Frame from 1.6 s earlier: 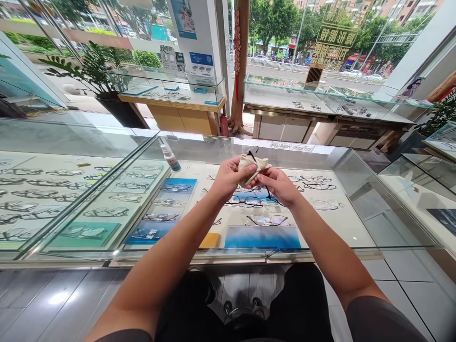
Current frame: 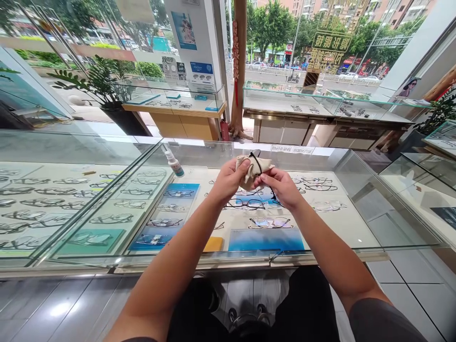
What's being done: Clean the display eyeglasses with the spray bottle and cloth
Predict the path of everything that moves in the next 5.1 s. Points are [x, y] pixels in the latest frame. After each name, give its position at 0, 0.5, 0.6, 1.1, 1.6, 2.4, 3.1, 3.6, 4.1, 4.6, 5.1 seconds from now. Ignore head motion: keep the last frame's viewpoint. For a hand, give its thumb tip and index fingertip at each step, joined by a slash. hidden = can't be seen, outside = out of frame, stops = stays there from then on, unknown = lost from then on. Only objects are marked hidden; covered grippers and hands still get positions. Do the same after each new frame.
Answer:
black half-rim eyeglasses: [261, 174] [258, 174] [255, 175] [254, 171] [269, 161] [260, 164] [268, 160] [267, 160] [266, 158] [262, 162] [260, 163]
beige cleaning cloth: [252, 171] [251, 171] [248, 171] [244, 170] [247, 172] [252, 184] [257, 182] [257, 180] [256, 179] [253, 177] [252, 177]
left hand: [253, 161]/[252, 170] [257, 163]/[251, 171] [251, 159]/[249, 170] [252, 162]/[246, 162] [240, 154]/[247, 160] [258, 167]/[257, 177] [267, 177]/[265, 172] [266, 176]/[264, 176] [265, 180]/[264, 173] [261, 172]/[261, 164] [256, 166]/[258, 164]
right hand: [260, 176]/[258, 181] [255, 179]/[253, 184] [254, 177]/[252, 183] [249, 171]/[250, 178] [264, 158]/[261, 164] [258, 162]/[255, 166] [265, 156]/[264, 160] [266, 155]/[266, 160] [264, 156]/[264, 160] [257, 160]/[257, 163] [257, 163]/[258, 166]

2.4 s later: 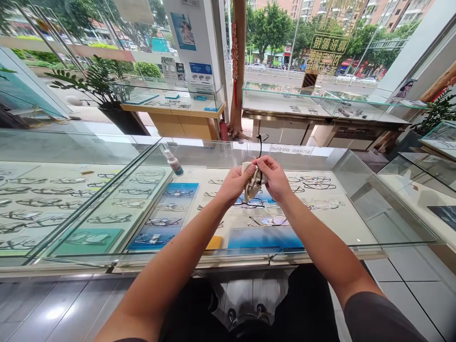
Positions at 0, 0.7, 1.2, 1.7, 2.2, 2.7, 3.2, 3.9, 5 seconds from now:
black half-rim eyeglasses: [259, 161] [267, 158] [266, 158] [265, 156] [261, 159] [259, 160] [263, 160] [261, 162] [266, 156]
beige cleaning cloth: [251, 181] [257, 179] [256, 177] [255, 176] [253, 174] [252, 174] [256, 175] [254, 176] [248, 169]
left hand: [257, 164]/[256, 175] [266, 175]/[264, 170] [265, 174]/[263, 174] [264, 177]/[264, 171] [261, 169]/[260, 162] [255, 163]/[257, 162] [257, 167]/[261, 165] [255, 163]/[259, 164] [239, 150]/[246, 160]
right hand: [257, 160]/[254, 164] [264, 154]/[263, 159] [265, 153]/[265, 158] [264, 154]/[263, 158] [256, 158]/[256, 161] [256, 161]/[257, 164] [261, 159]/[261, 162] [259, 160]/[256, 162] [261, 155]/[263, 160]

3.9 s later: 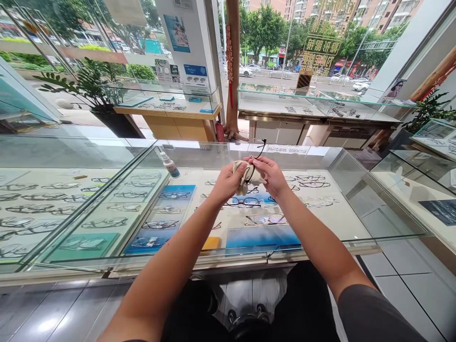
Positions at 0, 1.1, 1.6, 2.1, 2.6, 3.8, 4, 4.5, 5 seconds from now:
black half-rim eyeglasses: [255, 162] [260, 156] [268, 156] [267, 152] [259, 159] [251, 162] [250, 158] [241, 154] [241, 136]
beige cleaning cloth: [247, 176] [242, 169] [252, 179] [234, 164] [243, 171] [182, 192] stops
left hand: [249, 163]/[254, 164] [233, 151]/[241, 160] [252, 165]/[260, 176] [217, 147]/[236, 145] [239, 156]/[249, 162] [252, 170]/[239, 150] [246, 164]/[229, 146] [238, 158]/[216, 144] [234, 147]/[209, 124]
right hand: [253, 160]/[251, 163] [256, 156]/[258, 160] [261, 157]/[260, 162] [262, 154]/[263, 158] [259, 160]/[258, 164] [256, 163]/[257, 169] [258, 161]/[262, 151] [252, 162]/[261, 146] [255, 147]/[264, 126]

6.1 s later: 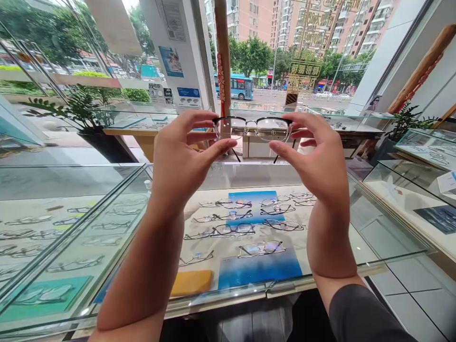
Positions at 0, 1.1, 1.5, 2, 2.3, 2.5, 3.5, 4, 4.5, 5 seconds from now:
left hand: [242, 144]/[222, 120] [241, 140]/[223, 116] [243, 139]/[223, 116] [242, 138]/[225, 118] [239, 141]/[224, 118] [238, 141]/[225, 118] [241, 138]/[218, 111] [241, 138]/[220, 113] [238, 138]/[220, 115] [235, 135]/[222, 117]
right hand: [274, 143]/[280, 118] [277, 143]/[279, 116] [278, 143]/[277, 118] [279, 141]/[281, 117] [279, 140]/[279, 115] [280, 140]/[279, 112] [282, 139]/[277, 114] [283, 139]/[278, 113] [282, 137]/[278, 115] [277, 137]/[280, 114]

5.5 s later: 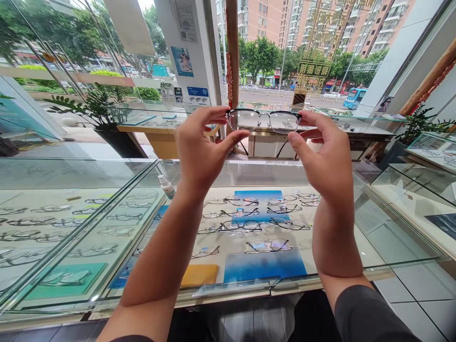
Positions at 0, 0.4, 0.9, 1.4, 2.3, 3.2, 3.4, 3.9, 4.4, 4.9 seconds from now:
black half-rim eyeglasses: [264, 121] [265, 121] [256, 111] [261, 117] [261, 118] [258, 122] [259, 129] [253, 139] [263, 156] [329, 210]
left hand: [251, 133]/[233, 111] [253, 135]/[233, 109] [242, 126]/[218, 94] [246, 140]/[222, 103] [242, 143]/[222, 99] [247, 139]/[228, 101] [246, 145]/[234, 110] [257, 158]/[254, 128] [256, 169]/[259, 131] [283, 188]/[284, 158]
right hand: [292, 136]/[293, 113] [293, 137]/[292, 114] [297, 126]/[295, 101] [300, 116]/[292, 107] [301, 113]/[292, 109] [282, 122]/[284, 107] [283, 129]/[281, 119] [266, 149]/[267, 153] [266, 161]/[269, 163] [322, 201]/[321, 200]

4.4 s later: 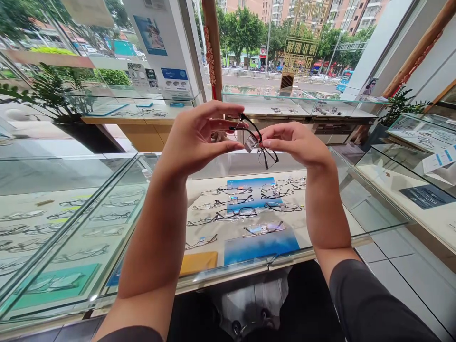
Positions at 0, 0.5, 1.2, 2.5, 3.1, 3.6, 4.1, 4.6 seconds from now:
black half-rim eyeglasses: [254, 139] [320, 190] [320, 205] [307, 198] stops
thin dark eyeglasses with tag: hidden hidden [309, 187] [304, 179] [285, 173] [245, 181] [246, 183] [243, 185]
left hand: [248, 155]/[247, 113] [276, 173]/[275, 142] [214, 213]/[212, 215] [213, 212]/[211, 216] [224, 196]/[222, 201] [242, 185]/[240, 182] [243, 184]/[244, 183] [247, 187]/[240, 186]
right hand: [257, 146]/[260, 148] [313, 183]/[312, 183] [324, 188]/[329, 192] [312, 170]/[316, 170] [299, 156]/[303, 157] [259, 155]/[258, 169] [257, 159]/[258, 171] [254, 166]/[258, 175]

